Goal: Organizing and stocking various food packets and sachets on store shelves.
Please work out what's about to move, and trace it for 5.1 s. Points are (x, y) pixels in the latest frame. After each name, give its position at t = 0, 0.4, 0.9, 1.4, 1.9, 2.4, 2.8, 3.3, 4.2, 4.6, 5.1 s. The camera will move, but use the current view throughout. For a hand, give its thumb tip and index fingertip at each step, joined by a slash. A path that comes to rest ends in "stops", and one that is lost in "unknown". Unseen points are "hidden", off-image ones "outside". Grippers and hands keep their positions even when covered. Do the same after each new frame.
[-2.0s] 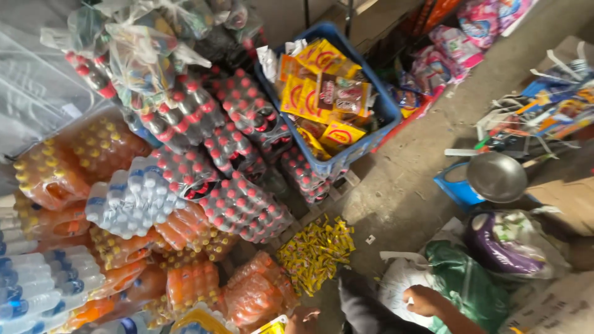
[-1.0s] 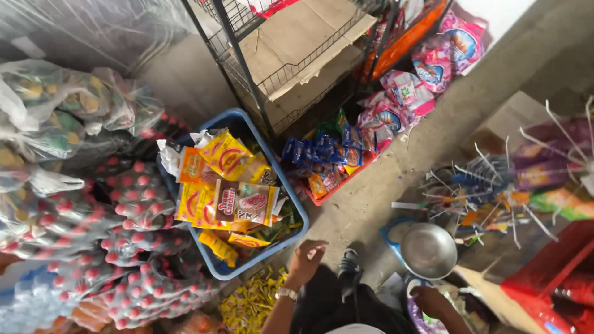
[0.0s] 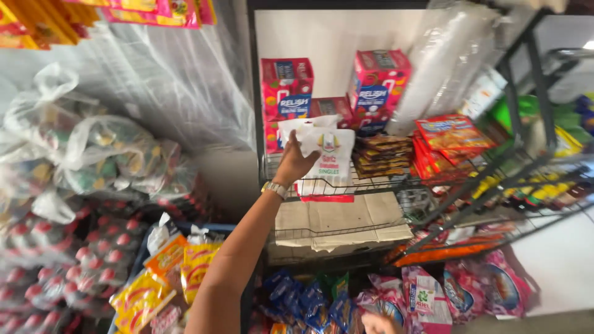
white Garlic Granulated Singles packet: (327, 164) (319, 148) (315, 160) (325, 161) (319, 155) (298, 8) outside outside outside outside hidden
left hand: (320, 153)/(289, 126) (306, 132)/(298, 130) (308, 143)/(308, 149) (318, 157)/(311, 146) (311, 138)/(304, 125) outside outside outside outside outside (300, 124)/(300, 125)
right hand: outside/(363, 328) (360, 148)/(361, 142) (325, 132)/(326, 132) (329, 137)/(331, 142) (328, 126)/(327, 129) outside outside outside outside outside (331, 120)/(330, 117)

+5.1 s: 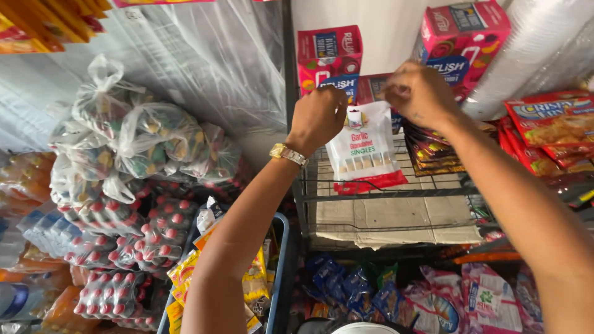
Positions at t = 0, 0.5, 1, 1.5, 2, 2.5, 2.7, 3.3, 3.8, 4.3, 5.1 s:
white Garlic Granulated Singles packet: (363, 146) (363, 146) (361, 142) (370, 140) (381, 130) (406, 84) (407, 80) (394, 92) (393, 95) (385, 115) (374, 143)
left hand: (343, 103)/(342, 104) (358, 123)/(352, 103) (333, 120)/(324, 107) (343, 104)/(331, 91) (368, 111)/(363, 124) (379, 121)/(368, 112) (371, 116)/(366, 107) (366, 125)/(368, 117) (352, 125)/(359, 118) (377, 123)/(371, 113) (371, 115)/(368, 107)
right hand: (384, 95)/(384, 91) (378, 120)/(376, 114) (377, 123)/(389, 91) (391, 121)/(393, 99) (407, 104)/(399, 102) (410, 114)/(408, 105) (392, 130)/(393, 108) (393, 129)/(392, 116) (406, 123)/(401, 110) (406, 117)/(400, 110) (386, 116)/(388, 106)

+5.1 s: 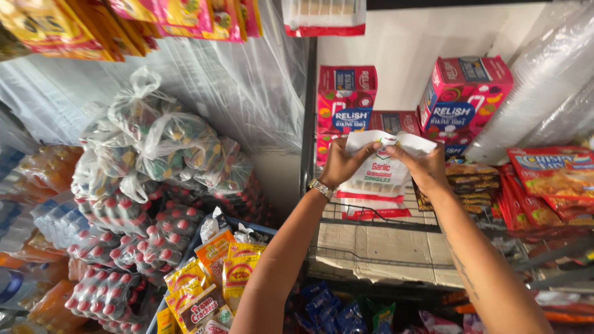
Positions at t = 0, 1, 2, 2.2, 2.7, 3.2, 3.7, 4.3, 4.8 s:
white Garlic Granulated Singles packet: (379, 169) outside outside outside (325, 47) stops
white Garlic Granulated Singles packet: (375, 210) (375, 210) (375, 210) (375, 210) (375, 210) (375, 210) (367, 179) (384, 149) (381, 138)
left hand: (377, 147)/(375, 142) outside outside outside (319, 14)/outside (360, 162)/(359, 156) (348, 175)/(335, 168) (377, 154)/(369, 150) (351, 127)/(348, 124)
right hand: (390, 149)/(392, 142) outside outside outside (359, 7)/outside (382, 172)/(381, 172) (368, 182)/(379, 155) (403, 160)/(425, 145) (410, 157)/(409, 149)

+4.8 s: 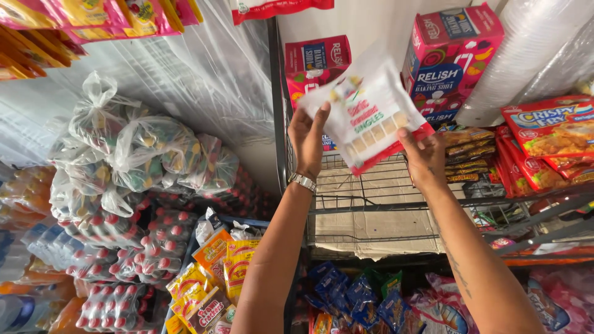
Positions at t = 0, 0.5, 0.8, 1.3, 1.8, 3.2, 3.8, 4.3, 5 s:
white Garlic Granulated Singles packet: (366, 113) (348, 123) (354, 144) (359, 139) (367, 146) outside outside outside outside
left hand: (328, 106)/(324, 101) (312, 104)/(314, 108) (334, 109)/(332, 109) (318, 106)/(318, 134) (338, 111)/(337, 122) outside outside outside (418, 121)/(427, 107)
right hand: (402, 131)/(400, 121) (391, 141)/(387, 129) (394, 137)/(390, 136) (403, 131)/(395, 128) (404, 122)/(401, 127) unknown

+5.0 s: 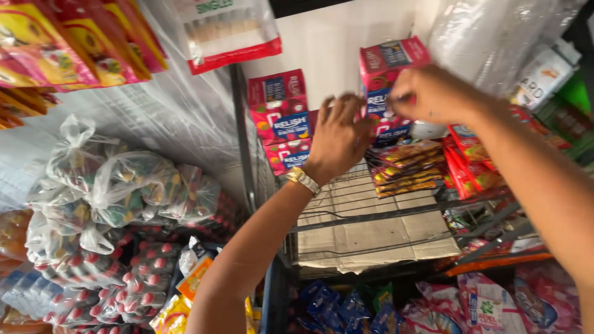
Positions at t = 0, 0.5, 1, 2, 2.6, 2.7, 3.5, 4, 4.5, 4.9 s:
black Crispy Fry spicy sachets: (406, 158) (397, 155) (392, 163) (394, 167) (396, 174) (396, 174) (383, 164) (393, 165) stops
stack of black Crispy Fry sachets: (408, 182) (408, 182) (395, 181) hidden hidden hidden hidden hidden hidden hidden
left hand: (365, 134)/(370, 122) (381, 146)/(369, 162) (384, 157)/(373, 149) (377, 152)/(366, 150) (382, 157)/(365, 151) (383, 156)/(367, 149) (364, 152)/(349, 147) (372, 150)/(357, 146) (369, 154)/(356, 150) (367, 154)/(357, 147)
right hand: (397, 113)/(392, 104) (426, 162)/(415, 150) (419, 186)/(408, 172) (397, 152)/(402, 144) (407, 153)/(410, 157) (405, 150)/(407, 152) (394, 151)/(398, 149) (401, 146)/(402, 147) (392, 152)/(394, 145) (389, 149)/(392, 142)

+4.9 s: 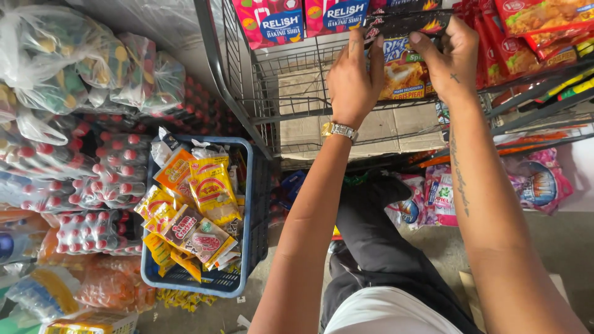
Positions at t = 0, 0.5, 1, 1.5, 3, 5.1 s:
black Crispy Fry spicy sachets: (404, 58) (403, 60) (406, 56) outside hidden hidden
left hand: (380, 43)/(366, 32) (378, 44)/(366, 31) (372, 34)/(365, 33) outside unknown
right hand: (411, 36)/(417, 24) (413, 36)/(418, 27) (423, 32)/(423, 21) outside unknown

